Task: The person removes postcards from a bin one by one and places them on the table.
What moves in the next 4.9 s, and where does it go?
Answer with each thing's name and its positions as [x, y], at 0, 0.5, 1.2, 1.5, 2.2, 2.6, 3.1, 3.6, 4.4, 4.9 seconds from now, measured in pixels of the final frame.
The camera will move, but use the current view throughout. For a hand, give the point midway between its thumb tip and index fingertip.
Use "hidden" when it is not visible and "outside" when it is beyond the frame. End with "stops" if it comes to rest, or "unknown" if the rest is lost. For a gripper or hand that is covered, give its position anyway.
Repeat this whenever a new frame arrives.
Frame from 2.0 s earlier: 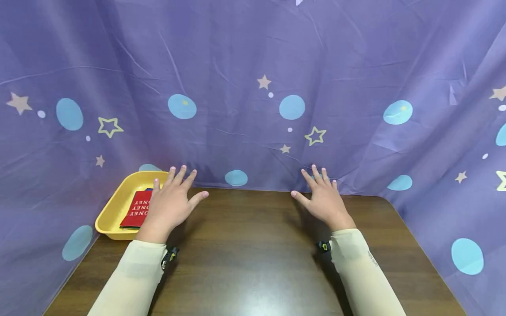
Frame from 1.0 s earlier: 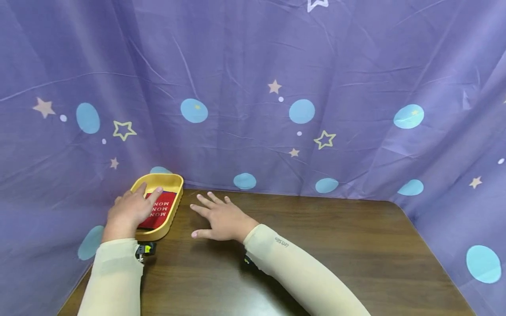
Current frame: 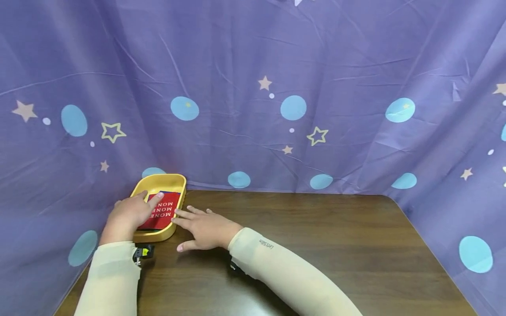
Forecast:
yellow plastic bin: [157, 208] [179, 208] [240, 209] [256, 210] stops
red MONEY postcard: [161, 211] [183, 211] [242, 213] [258, 214] [262, 214] [261, 214] [261, 215] [259, 213] [254, 213] [252, 214]
left hand: [146, 192] [164, 195] [214, 208] [228, 210] [231, 204] stops
right hand: [167, 234] [192, 227] [256, 212] [274, 213] [280, 215] [278, 215] [260, 199] [254, 209] [248, 209] [250, 210]

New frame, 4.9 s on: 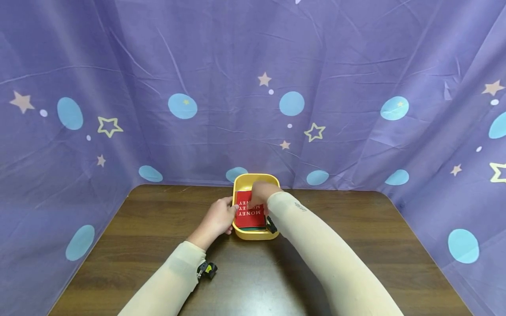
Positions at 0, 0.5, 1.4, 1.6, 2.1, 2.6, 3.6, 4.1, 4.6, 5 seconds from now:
red MONEY postcard: [250, 210] [248, 202] [279, 189] [289, 187] [304, 194] [301, 202] [299, 206] [300, 206] [301, 207] [295, 205]
right hand: [248, 206] [249, 192] [280, 187] [289, 185] [301, 190] [297, 200] [299, 206] [302, 206] [301, 204] [289, 191]

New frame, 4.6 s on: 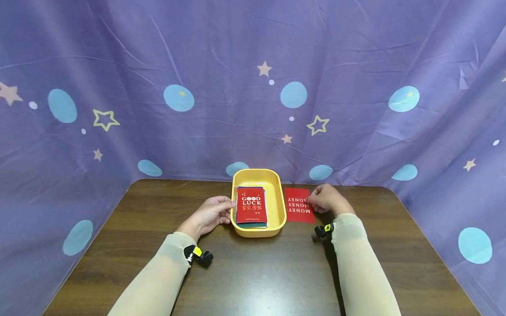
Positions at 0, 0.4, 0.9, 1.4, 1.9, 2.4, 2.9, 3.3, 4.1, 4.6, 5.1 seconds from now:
red MONEY postcard: [299, 205] [288, 205] stops
red GOOD LUCK postcard: [251, 205] [251, 205] [251, 205] [251, 205] [251, 206] [252, 203] [250, 197] [252, 189] [289, 181] [308, 188] [304, 202]
right hand: [303, 201] [291, 187] [255, 185] [249, 193] [249, 200] [252, 196] [253, 189] [249, 184] [289, 175] [307, 183] [303, 199]

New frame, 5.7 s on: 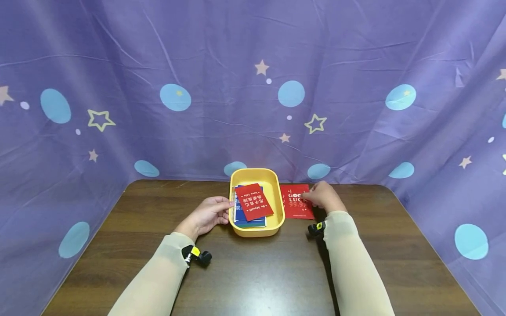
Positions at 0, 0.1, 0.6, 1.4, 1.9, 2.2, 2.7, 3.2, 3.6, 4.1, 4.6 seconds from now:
red Be Myself postcard: [255, 202] [255, 202] [255, 202] [255, 202] [255, 202] [255, 202] [255, 202] [251, 203] [250, 200] [250, 194] [272, 184]
right hand: [301, 199] [300, 198] [298, 197] [300, 195] [285, 182] [264, 180] [249, 191] [247, 196] [249, 190] [247, 185] [270, 176]

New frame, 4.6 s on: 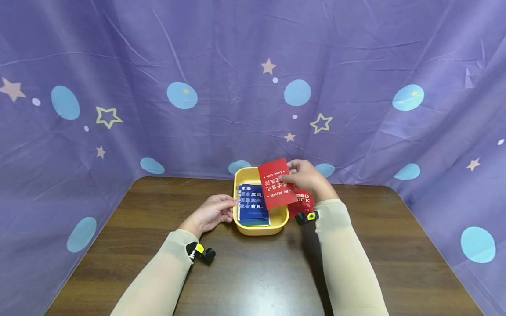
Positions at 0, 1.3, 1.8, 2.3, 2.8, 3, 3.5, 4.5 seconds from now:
red Be Myself postcard: [277, 183] [305, 198] [305, 201] [306, 202] [306, 201] [298, 201] stops
right hand: [275, 176] [303, 194] [307, 198] [306, 196] [308, 191] [302, 185] [275, 176] [250, 199]

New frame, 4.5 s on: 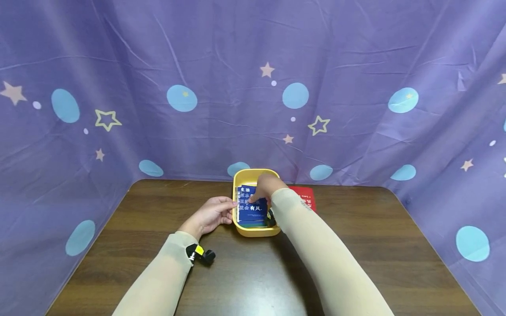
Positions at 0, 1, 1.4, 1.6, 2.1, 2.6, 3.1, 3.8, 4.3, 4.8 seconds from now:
blue postcard with white Chinese text: [254, 203] [252, 196] [262, 184] [272, 180] [306, 181] [308, 194] [307, 198] stops
right hand: [250, 201] [250, 187] [261, 173] [272, 171] [305, 173] [309, 187] [308, 193] [308, 195] [308, 198] [309, 194]

